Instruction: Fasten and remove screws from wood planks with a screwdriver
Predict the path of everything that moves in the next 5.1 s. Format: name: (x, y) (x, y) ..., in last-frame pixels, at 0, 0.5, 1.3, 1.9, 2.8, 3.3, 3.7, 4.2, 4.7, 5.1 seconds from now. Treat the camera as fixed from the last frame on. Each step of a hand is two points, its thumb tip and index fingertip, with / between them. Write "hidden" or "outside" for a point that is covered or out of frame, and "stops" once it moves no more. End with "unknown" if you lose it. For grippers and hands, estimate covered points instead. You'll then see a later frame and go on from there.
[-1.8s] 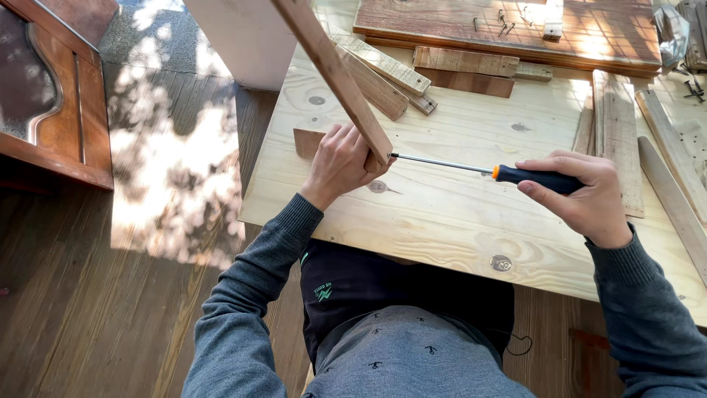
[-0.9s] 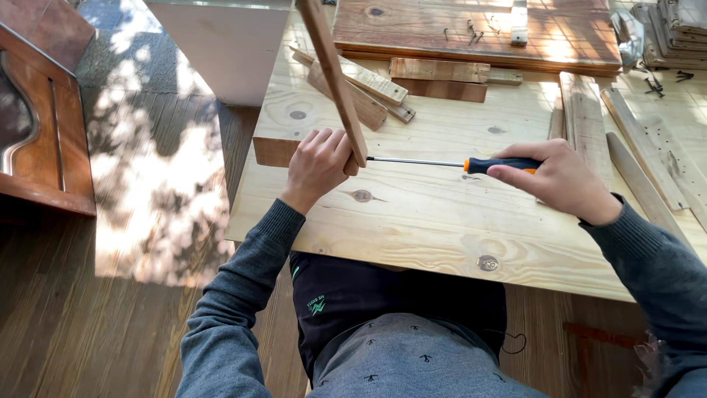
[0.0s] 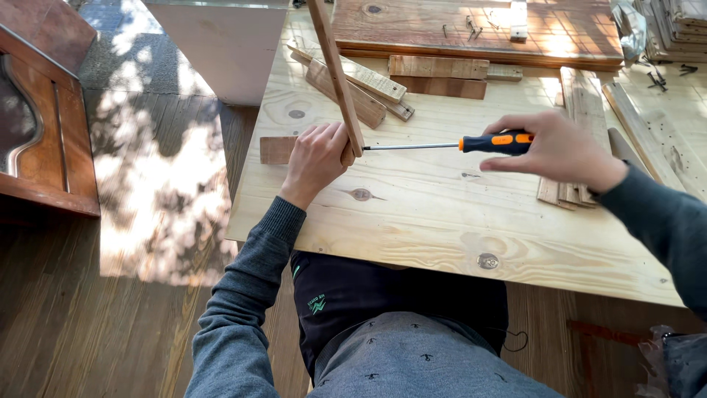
black and orange screwdriver: (461, 145) (451, 150) (449, 158) (452, 149) (446, 153) (450, 148) (450, 145) (456, 137) (457, 136) (454, 129)
long thin wooden slat: (337, 72) (332, 59) (347, 63) (333, 60) (336, 63) (344, 63) (360, 98) (363, 93) (366, 96) (359, 92)
left hand: (351, 137)/(343, 143) (340, 135)/(335, 144) (344, 141)/(341, 146) (344, 143)/(339, 147) (340, 144)/(337, 147) (342, 147)/(341, 147) (336, 140)/(337, 143) (360, 147)/(360, 119) (359, 147)/(362, 118) (359, 142)/(353, 116)
right hand: (483, 169)/(486, 145) (480, 161)/(478, 145) (478, 176)/(471, 161) (493, 150)/(477, 134) (485, 159)/(472, 142) (486, 154)/(478, 136) (492, 152)/(482, 131) (496, 147)/(493, 130) (484, 139)/(497, 106) (500, 143)/(503, 105)

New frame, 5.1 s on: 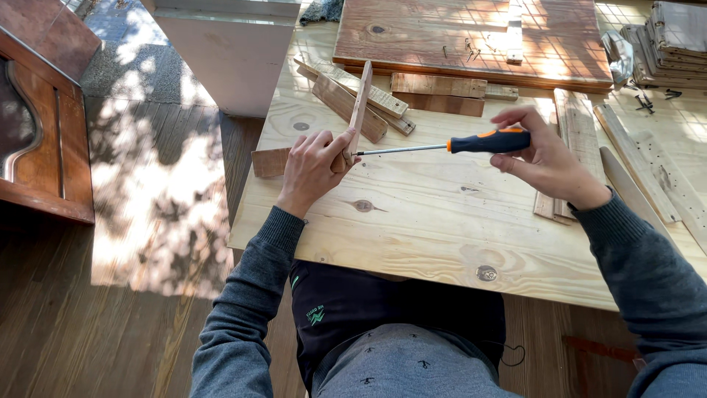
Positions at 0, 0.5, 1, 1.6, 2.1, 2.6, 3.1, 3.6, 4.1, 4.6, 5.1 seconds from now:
black and orange screwdriver: (450, 146) (451, 153) (452, 155) (450, 153) (451, 155) stops
small dark screw: (360, 154) (362, 156) (363, 157) (362, 157) (364, 158) (364, 158) (363, 158) (362, 158) (363, 158) (365, 161) (369, 169)
left hand: (358, 156)/(353, 130) (359, 157)/(354, 133) (350, 161)/(360, 135) (351, 160)/(358, 134) (352, 161)/(357, 136) (359, 159)/(353, 135) (356, 157)/(352, 136) (358, 160)/(351, 136) (358, 160)/(352, 136) (359, 164)/(359, 142) (364, 175)/(355, 168)
right hand: (493, 160)/(496, 125) (498, 143)/(503, 125) (497, 147)/(498, 124) (484, 167)/(503, 120) (501, 148)/(498, 127) (486, 167)/(500, 132) (493, 154)/(488, 130) (493, 167)/(504, 121) (483, 167)/(498, 127) (487, 169)/(496, 134) (486, 160)/(486, 144)

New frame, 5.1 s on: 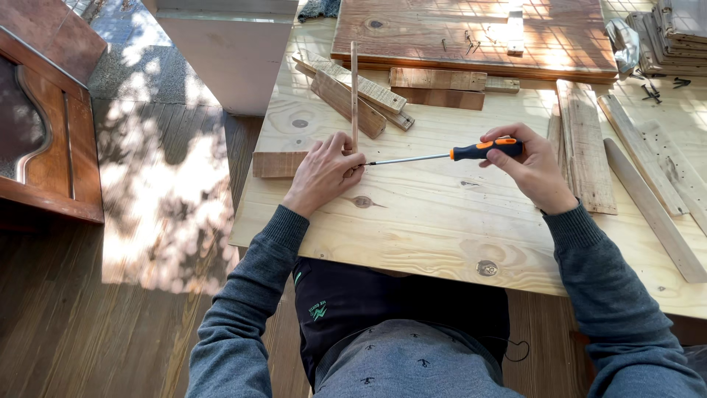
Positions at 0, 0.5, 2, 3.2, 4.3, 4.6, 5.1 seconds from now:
black and orange screwdriver: (453, 154) (458, 153) (533, 196) (518, 201) (518, 200) (521, 201) (533, 191)
long thin wooden slat: (355, 103) (350, 106) (325, 120) (347, 64) (356, 69) stops
reddish-brown wooden block: (287, 165) (286, 168) (313, 167) (313, 167) (359, 100) (383, 55) (389, 71)
left hand: (365, 170)/(356, 164) (364, 164)/(364, 165) (447, 54)/(454, 52) (348, 77)/(360, 69) (366, 121)/(381, 118) (399, 89)/(411, 86) (386, 104)/(395, 85)
right hand: (488, 153)/(488, 137) (491, 157)/(494, 134) (557, 220)/(560, 210) (525, 223)/(531, 208) (522, 225)/(529, 206) (525, 226)/(529, 209) (527, 224)/(529, 201)

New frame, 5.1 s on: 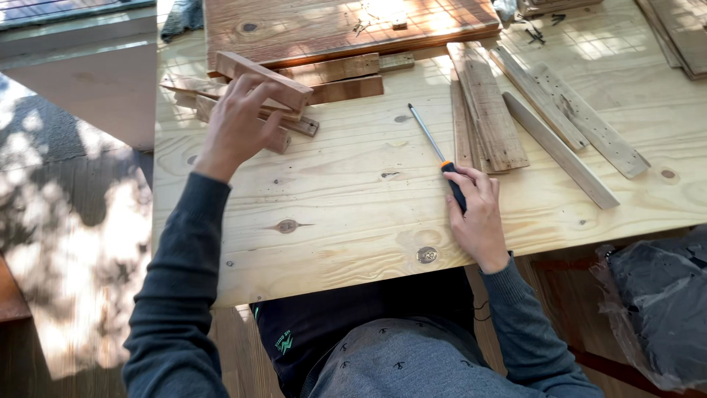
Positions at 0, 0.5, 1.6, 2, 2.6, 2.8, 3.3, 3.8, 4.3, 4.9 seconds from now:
black and orange screwdriver: (445, 165) (444, 130) (445, 136) stops
pale wooden slat with holes: (391, 62) (391, 62) (391, 66) (389, 48) outside (455, 20) (368, 187) (399, 182) (403, 183) (387, 164)
tan striped wooden block: (334, 70) (334, 70) (334, 70) (344, 50) (358, 26) (338, 63) (296, 166) (319, 170) (315, 166) (308, 178)
left hand: (277, 113)/(280, 91) (252, 143)/(242, 105) (289, 145)/(295, 145) (335, 112)/(333, 82) (378, 71)/(352, 24) (371, 112)/(334, 64) (312, 167)/(305, 163) (319, 183)/(308, 144) (329, 177)/(299, 162) (309, 159)/(296, 138)
right hand: (451, 197)/(446, 174) (445, 166)/(442, 145) (399, 78)/(402, 59) (423, 47)/(427, 31) outside outside (385, 114)/(342, 123) (375, 107)/(354, 132) (369, 107)/(372, 139) (349, 139)/(351, 138)

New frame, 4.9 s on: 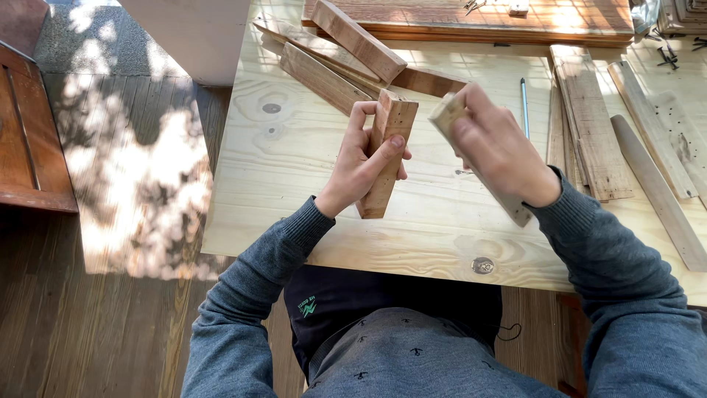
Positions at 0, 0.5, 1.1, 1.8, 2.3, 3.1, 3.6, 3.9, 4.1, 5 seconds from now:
pale wooden slat with holes: (486, 164) (444, 140) (416, 141) (456, 115) (447, 140) (459, 132) (455, 134) (455, 134) (454, 132) (448, 154)
tan striped wooden block: (386, 155) (380, 167) (345, 151) (364, 160) (368, 157) (352, 135) (330, 118) (324, 107) (352, 129) (348, 141)
left hand: (401, 136)/(390, 111) (403, 151)/(399, 120) (336, 89)/(340, 95) (379, 115)/(370, 120) (360, 106)/(371, 119) (332, 93)/(352, 97) (297, 89)/(295, 91) (318, 87)/(260, 55) (364, 133)/(330, 125) (356, 114)/(325, 67)
right hand: (453, 126)/(450, 125) (421, 141)/(430, 138) (435, 145)/(423, 151) (472, 100)/(442, 145) (460, 138)/(420, 163) (459, 147)/(436, 144) (454, 152)/(433, 148) (455, 152)/(433, 147) (456, 147)/(433, 145) (440, 174)/(444, 151)

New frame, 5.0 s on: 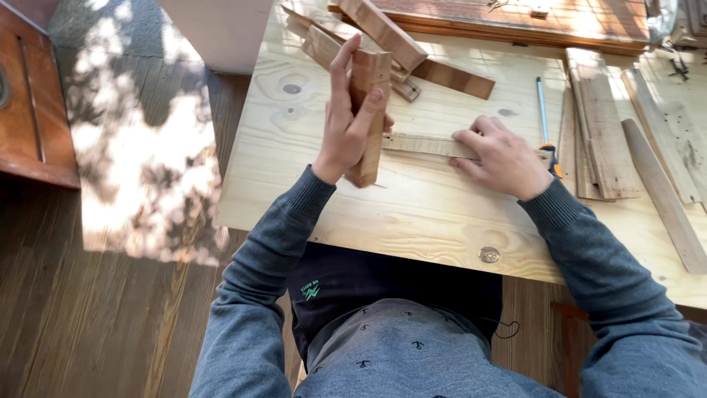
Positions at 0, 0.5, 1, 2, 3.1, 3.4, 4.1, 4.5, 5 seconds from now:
black and orange screwdriver: (547, 140) (547, 140) (547, 140) (547, 140) (547, 140) (547, 140) (547, 140) (560, 128) (494, 69)
tan striped wooden block: (368, 118) (353, 135) (369, 126) (356, 136) hidden hidden (332, 151) stops
small dark screw: hidden hidden hidden (389, 133) (386, 137) (386, 138) (387, 145) (388, 146) (393, 151)
left hand: (381, 88)/(356, 39) (374, 134)/(370, 95) (371, 142)/(377, 97) (369, 140)/(369, 107) (385, 152)/(384, 134) (386, 153)/(384, 134) (387, 162)/(383, 143) (388, 150)/(388, 141) (393, 155)/(391, 155)
right hand: (452, 162)/(457, 140) (483, 89)/(474, 91) (493, 11)/(487, 9) (392, 129)/(395, 128) (391, 135)/(395, 133) (390, 135)/(394, 134) (494, 134)/(491, 116) (562, 152)/(583, 128) outside/(514, 17)

